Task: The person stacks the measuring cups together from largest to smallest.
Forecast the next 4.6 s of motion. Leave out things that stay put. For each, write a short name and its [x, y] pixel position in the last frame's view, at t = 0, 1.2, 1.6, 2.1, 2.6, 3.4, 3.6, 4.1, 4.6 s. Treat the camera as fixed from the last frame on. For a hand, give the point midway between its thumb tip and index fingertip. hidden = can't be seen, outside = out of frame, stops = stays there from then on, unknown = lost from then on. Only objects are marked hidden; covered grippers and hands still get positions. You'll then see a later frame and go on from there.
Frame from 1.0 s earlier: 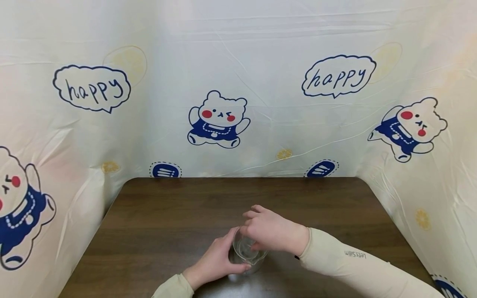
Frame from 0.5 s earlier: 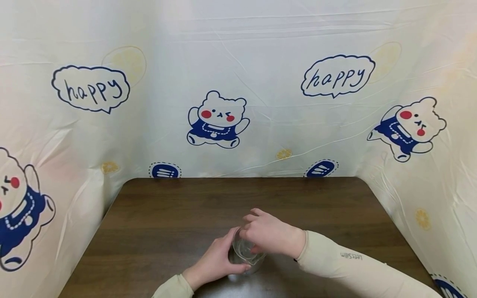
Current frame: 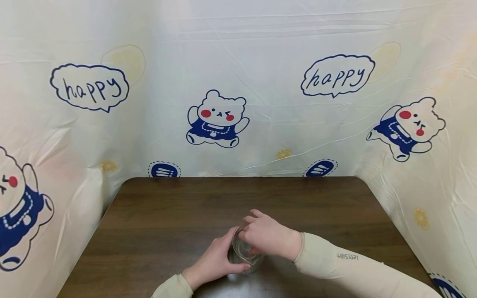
right hand: [241, 247] [240, 248] [239, 247] [239, 247] [240, 248] [245, 240] [249, 239] [262, 234] [277, 229]

